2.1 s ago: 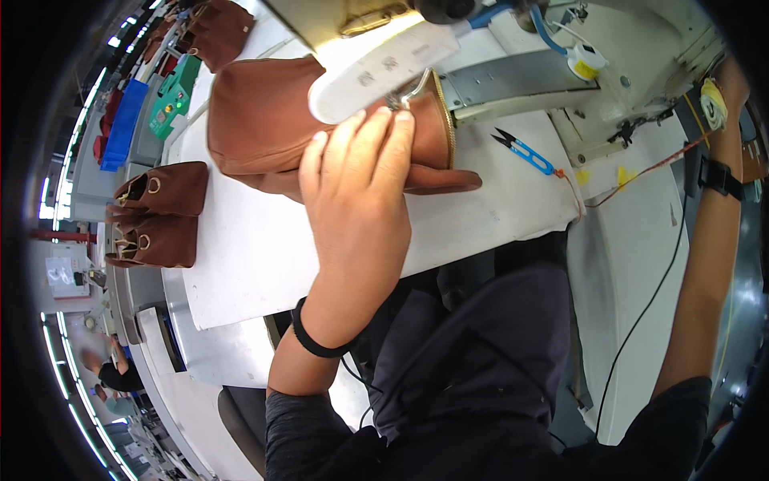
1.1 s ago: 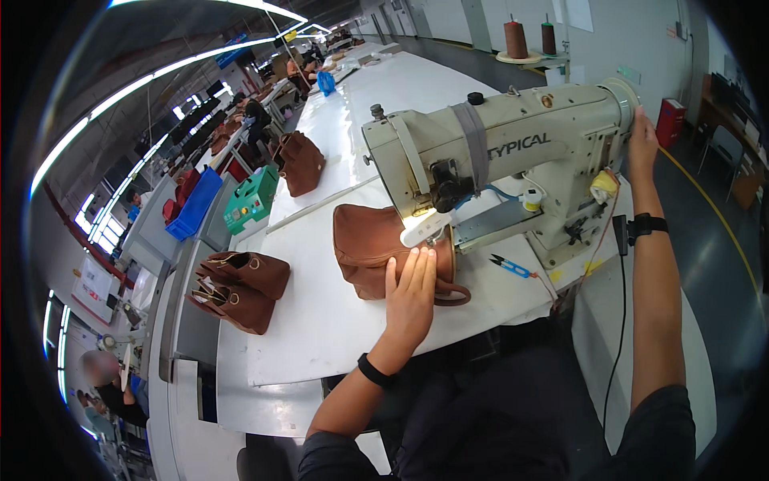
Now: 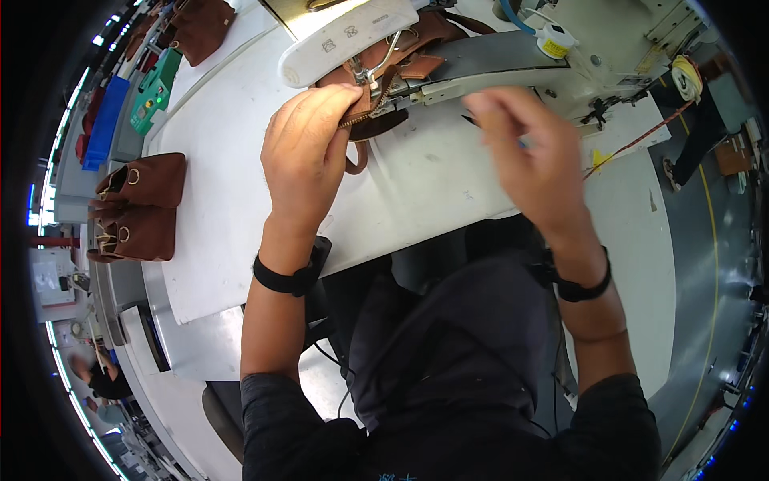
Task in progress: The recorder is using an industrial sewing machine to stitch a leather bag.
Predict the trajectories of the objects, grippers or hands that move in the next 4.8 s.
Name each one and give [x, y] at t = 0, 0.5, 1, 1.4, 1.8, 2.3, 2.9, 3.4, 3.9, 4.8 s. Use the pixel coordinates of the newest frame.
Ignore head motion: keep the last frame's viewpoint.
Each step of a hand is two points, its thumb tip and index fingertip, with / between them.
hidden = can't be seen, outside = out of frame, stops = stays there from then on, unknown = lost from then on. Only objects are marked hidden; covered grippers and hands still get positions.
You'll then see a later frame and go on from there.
brown leather handbag: [373, 72] [363, 72] [372, 67] [333, 66] [335, 71] [366, 96] [345, 86] [340, 82] [348, 77] [342, 81]
left hand: [338, 115]/[353, 92] [349, 121]/[358, 98] [354, 120]/[361, 95] [373, 113]/[368, 97] [363, 116]/[368, 98] [346, 122]/[363, 98] stops
right hand: [481, 116]/[475, 115] [378, 104]/[379, 126] [392, 87]/[391, 107] [439, 83]/[438, 48] [404, 88]/[403, 74] [404, 46]/[418, 30] [395, 79]/[408, 84] [386, 74]/[408, 76] [382, 113]/[378, 132] [388, 100]/[381, 122]

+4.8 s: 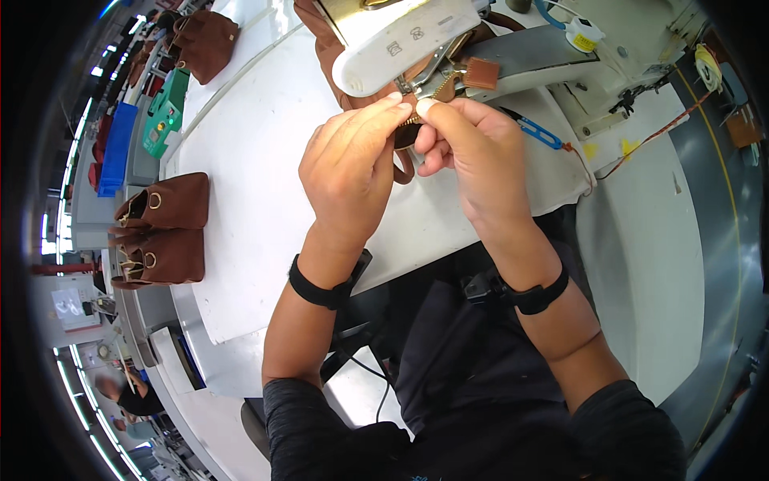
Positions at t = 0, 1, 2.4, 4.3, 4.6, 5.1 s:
brown leather handbag: [379, 87] [359, 80] [388, 71] [235, 200] [236, 196] [236, 205]
blue thread snips: [537, 131] [537, 131] [537, 131] [352, 162] [339, 164] [356, 177]
left hand: [388, 127]/[406, 108] [385, 119]/[395, 103] [393, 151]/[385, 74] [299, 234]/[297, 202] [300, 235]/[302, 204] [301, 240]/[300, 212]

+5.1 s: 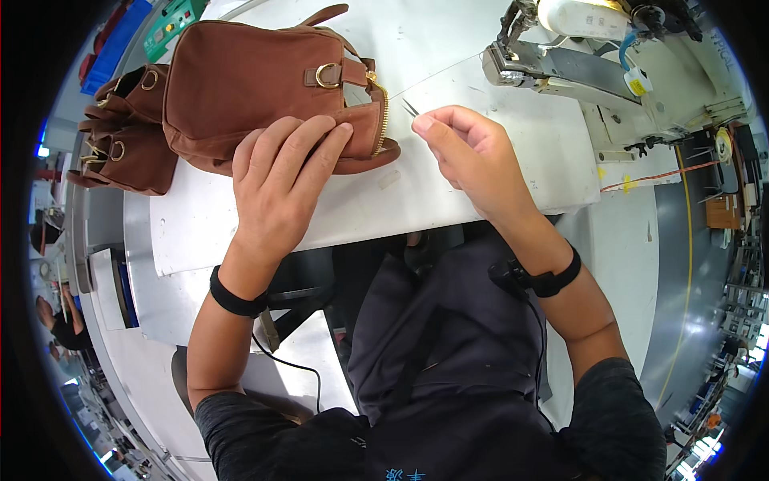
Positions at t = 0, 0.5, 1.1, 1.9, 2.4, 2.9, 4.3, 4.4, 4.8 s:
brown leather handbag: [264, 94] [241, 134] [186, 144] [198, 140] [152, 178] [197, 141] outside outside outside
blue thread snips: [413, 112] [520, 132] [547, 133] [544, 127] [545, 124] [545, 125] [544, 147] [549, 158] [546, 152]
left hand: [323, 160]/[338, 126] [315, 157]/[340, 124] [243, 207]/[195, 176] [198, 214]/[147, 192] [189, 234]/[119, 187] [165, 205]/[150, 124] outside outside [315, 9]/outside
right hand: [419, 121]/[413, 132] [506, 132]/[513, 128] [535, 131]/[536, 126] [537, 131]/[537, 125] [541, 131]/[541, 125] [539, 131]/[540, 125] [536, 160]/[543, 154] stops

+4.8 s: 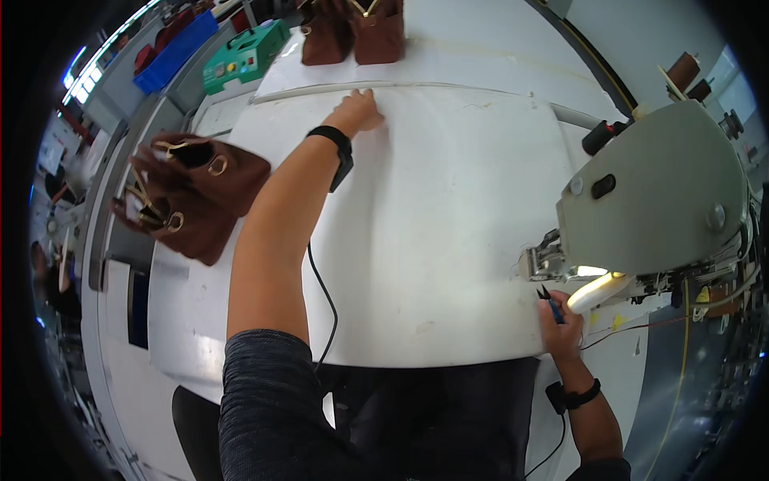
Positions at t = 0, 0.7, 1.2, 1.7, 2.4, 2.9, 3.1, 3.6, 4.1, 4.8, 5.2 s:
brown leather handbag: [183, 225] [194, 217] [189, 214] [194, 207] [188, 251] [326, 250] [339, 261] [352, 263] [367, 258] [402, 235] [390, 232]
blue thread snips: [552, 304] [546, 284] [546, 289] [547, 291] [547, 291] [561, 260] [562, 279] stops
left hand: [377, 116]/[367, 93] [203, 233]/[179, 198] [155, 223]/[147, 256] [181, 188]/[175, 207] [115, 339]/[116, 302] [355, 297]/[375, 274] [337, 316]/[366, 278] [349, 322]/[390, 286] [383, 327]/[413, 291] [391, 304]/[424, 272] [418, 310]/[433, 296]
right hand: [542, 305]/[548, 298] [537, 281]/[541, 274] [539, 286]/[540, 278] [540, 289]/[543, 282] [540, 287]/[543, 280] [560, 262]/[565, 251] [562, 285]/[569, 269] [433, 375]/[408, 378] [474, 323]/[449, 309] [474, 355]/[466, 344] [594, 405]/[552, 461]

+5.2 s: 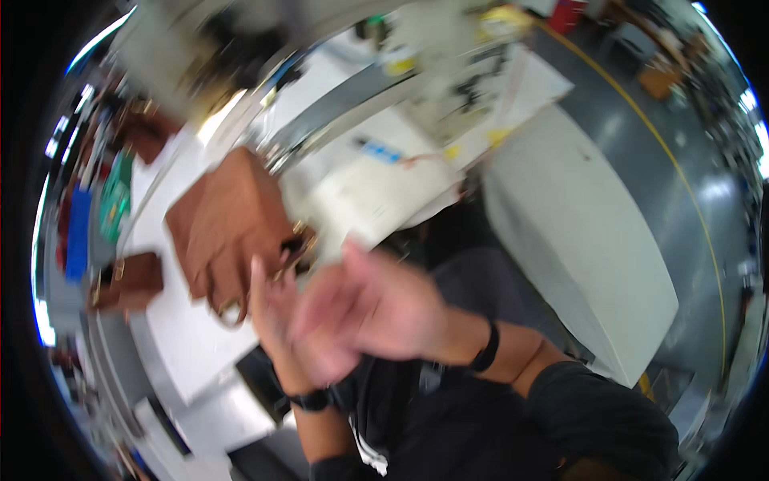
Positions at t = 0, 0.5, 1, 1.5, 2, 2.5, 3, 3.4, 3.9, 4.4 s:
brown leather handbag: [231, 226] [233, 222] [228, 217] [212, 175] [232, 161] [219, 174] [223, 183] stops
left hand: [250, 263]/[263, 245] [210, 283]/[223, 243] [193, 247]/[204, 218] [203, 131]/[213, 113] [207, 121]/[221, 100] [215, 163]/[226, 137] [220, 187]/[234, 161] [228, 190]/[246, 169] [228, 157]/[244, 140] [223, 153]/[248, 129]
right hand: [368, 225]/[285, 324] [574, 360]/outside [433, 164]/[373, 191] [308, 124]/[296, 110] [292, 108]/[297, 100] [278, 122]/[291, 121] [286, 149]/[300, 140] [293, 148]/[308, 143] [277, 119]/[292, 128] [261, 133]/[266, 120]

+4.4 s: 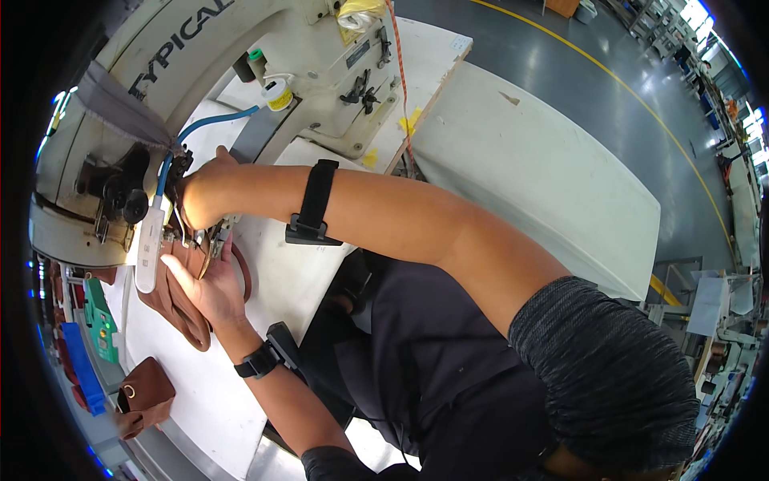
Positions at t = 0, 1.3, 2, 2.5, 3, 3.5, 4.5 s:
brown leather handbag: [180, 283] [180, 280] [177, 282] [172, 276] [173, 274] [182, 266] [186, 268]
left hand: [162, 257]/[175, 222] [192, 254]/[198, 244] [199, 256]/[228, 264] [218, 260]/[211, 282] [220, 259]/[209, 261] [192, 269]/[188, 270] [210, 277]/[201, 253]
right hand: [189, 220]/[189, 204] [193, 195]/[210, 186] [194, 200]/[209, 188] [193, 200]/[209, 187] [192, 200]/[208, 190] [198, 200]/[211, 190] [192, 202]/[209, 188]

